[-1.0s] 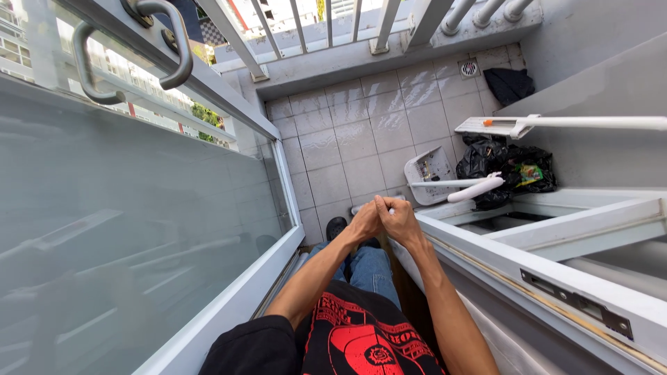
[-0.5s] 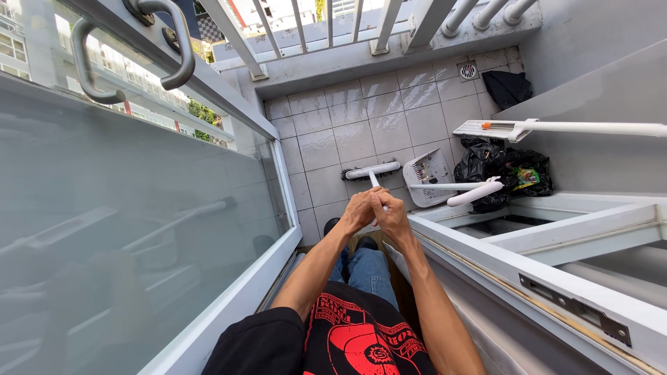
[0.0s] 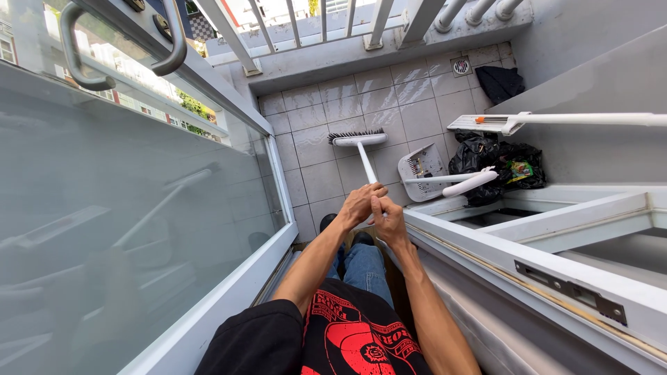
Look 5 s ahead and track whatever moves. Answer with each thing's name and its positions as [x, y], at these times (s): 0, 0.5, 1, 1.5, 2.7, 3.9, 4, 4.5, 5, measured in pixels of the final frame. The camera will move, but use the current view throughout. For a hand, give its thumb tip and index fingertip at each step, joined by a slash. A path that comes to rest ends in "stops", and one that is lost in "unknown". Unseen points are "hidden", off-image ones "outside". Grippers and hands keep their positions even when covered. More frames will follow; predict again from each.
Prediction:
white long-handled broom: [362, 149] [376, 196] [371, 198] [361, 151] [372, 183] [337, 197] [335, 211] [327, 215] [350, 184]
left hand: [381, 200]/[385, 193] [393, 215]/[393, 210] [384, 218]/[386, 211] [377, 205]/[380, 196] [378, 206]/[381, 201] [367, 189]/[363, 185] [365, 197]/[358, 194] [359, 212]/[359, 211] [378, 213]/[377, 203]
right hand: [372, 200]/[369, 209] [386, 198]/[382, 205] [373, 204]/[367, 209] [363, 204]/[364, 216] [365, 195]/[360, 201] [361, 178]/[360, 185] [356, 187]/[355, 191] [348, 210]/[357, 219] [362, 222]/[369, 224]

